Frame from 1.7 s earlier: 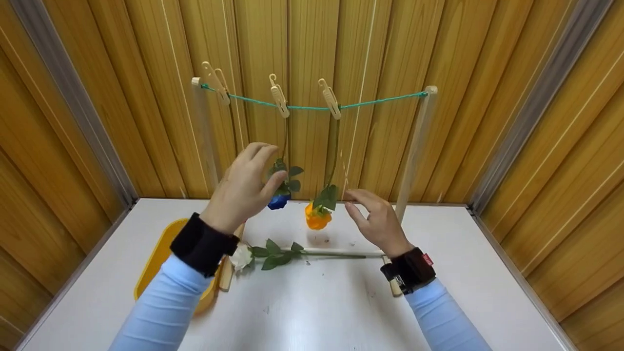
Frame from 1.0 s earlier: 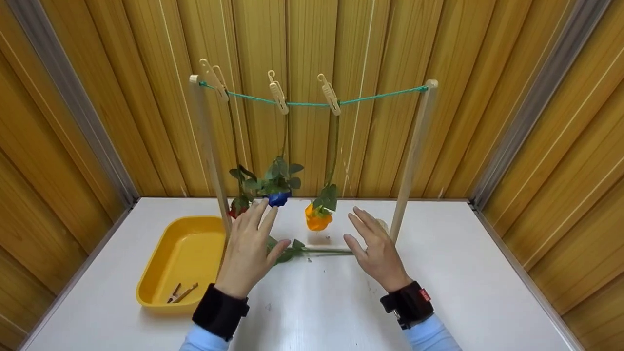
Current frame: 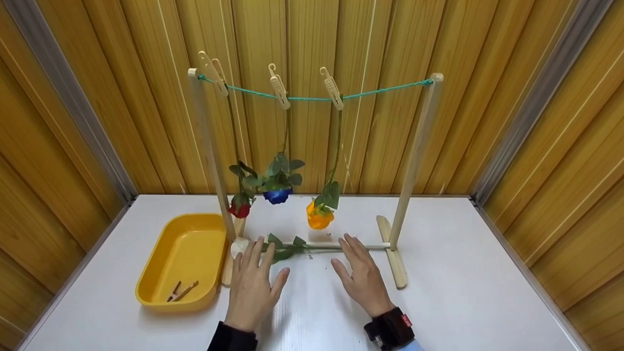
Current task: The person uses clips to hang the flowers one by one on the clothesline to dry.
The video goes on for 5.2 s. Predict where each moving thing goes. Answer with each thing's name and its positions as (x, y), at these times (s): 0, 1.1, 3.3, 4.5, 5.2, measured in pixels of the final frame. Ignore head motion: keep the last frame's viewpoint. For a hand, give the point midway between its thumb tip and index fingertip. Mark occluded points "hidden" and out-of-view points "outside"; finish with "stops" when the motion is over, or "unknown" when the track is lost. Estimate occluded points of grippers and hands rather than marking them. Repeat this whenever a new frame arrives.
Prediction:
beige clothespin with hook: (180, 292) (180, 292) hidden (246, 248) (275, 253)
left hand: (285, 259) (241, 252) unknown
right hand: (342, 253) (297, 257) (228, 279) (249, 260) (281, 262)

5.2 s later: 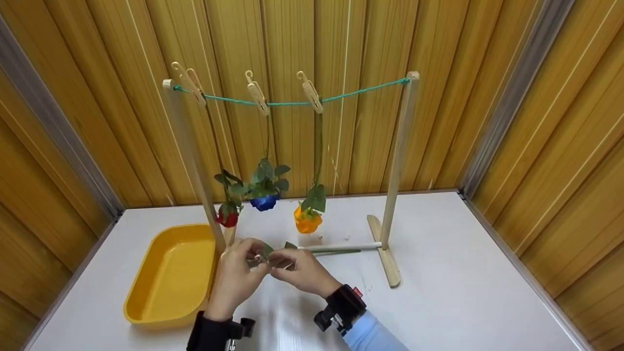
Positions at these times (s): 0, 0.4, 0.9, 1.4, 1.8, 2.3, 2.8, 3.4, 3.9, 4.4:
white rose with leafy stem: (288, 248) (288, 248) (288, 248) (288, 248) (288, 248) (288, 248) (288, 248) (286, 252) (289, 260) (306, 266)
beige clothespin with hook: (264, 260) (280, 269) (287, 271) (288, 266) (290, 265) (288, 267) (276, 259) stops
left hand: (271, 260) (287, 269) (296, 270) (296, 268) (294, 268) (298, 269) (289, 265) stops
right hand: (272, 269) (288, 278) (297, 281) (300, 275) (301, 272) (300, 276) (317, 266) (320, 259) (322, 262) (335, 251)

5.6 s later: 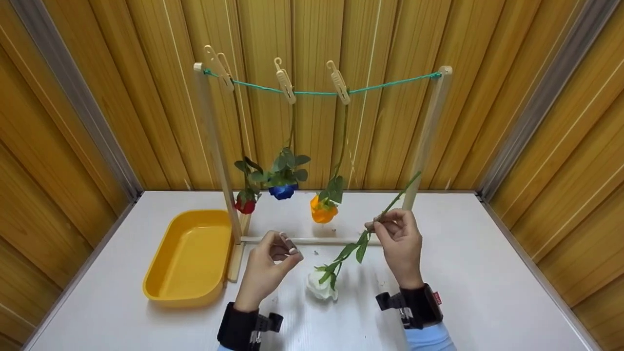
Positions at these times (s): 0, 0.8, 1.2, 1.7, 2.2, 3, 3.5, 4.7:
white rose with leafy stem: (358, 244) (378, 237) (366, 252) (364, 265) (363, 267) (362, 273) (367, 274) (377, 261)
right hand: (383, 223) (347, 227) (334, 252) (330, 272) (334, 273) (347, 278) (346, 278) (340, 250)

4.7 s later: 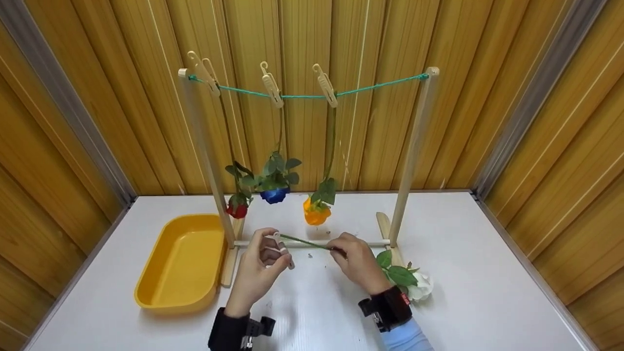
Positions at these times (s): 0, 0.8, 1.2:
white rose with leafy stem: (369, 264) (374, 240) (375, 228)
beige clothespin with hook: (283, 250) (314, 194) (345, 152)
left hand: (290, 248) (327, 199) (354, 160)
right hand: (333, 253) (360, 213) (372, 197)

